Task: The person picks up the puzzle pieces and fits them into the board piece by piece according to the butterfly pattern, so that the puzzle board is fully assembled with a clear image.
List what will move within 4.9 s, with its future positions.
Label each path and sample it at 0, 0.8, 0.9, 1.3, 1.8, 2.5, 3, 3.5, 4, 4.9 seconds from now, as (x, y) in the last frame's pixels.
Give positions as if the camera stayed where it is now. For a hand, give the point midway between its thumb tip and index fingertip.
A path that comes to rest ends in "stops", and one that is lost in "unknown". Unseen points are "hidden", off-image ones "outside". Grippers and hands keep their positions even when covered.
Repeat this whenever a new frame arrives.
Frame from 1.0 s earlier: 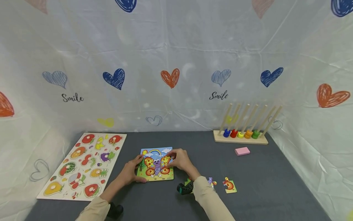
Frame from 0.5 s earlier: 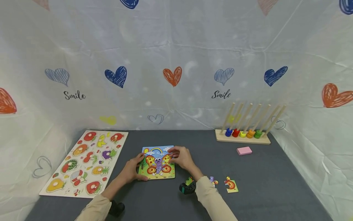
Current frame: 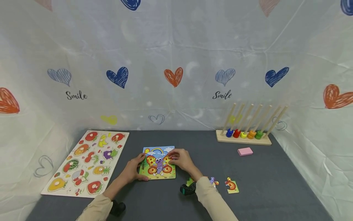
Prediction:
green puzzle piece with orange wing: (190, 182) (190, 183) (186, 178) (156, 169) (147, 172) stops
purple butterfly body puzzle piece: (213, 182) (213, 182) (213, 182) (213, 182) (213, 182) (213, 182) (213, 182) (210, 182) (202, 175) (159, 171)
right hand: (167, 159) (189, 184) (186, 180) (157, 170) (146, 172) (143, 171) (167, 165) (206, 179) (201, 176) (159, 169)

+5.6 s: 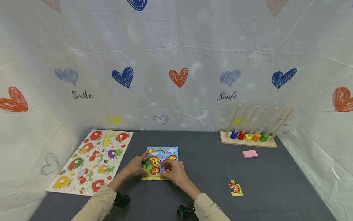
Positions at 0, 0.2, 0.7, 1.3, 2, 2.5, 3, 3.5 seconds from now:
orange wing corner puzzle piece: (236, 188) (236, 188) (236, 188) (236, 188) (229, 185) (196, 175) (177, 171) (172, 173)
right hand: (159, 169) (159, 169) (171, 168) (236, 183) (229, 185) (197, 176) (179, 171) (170, 171)

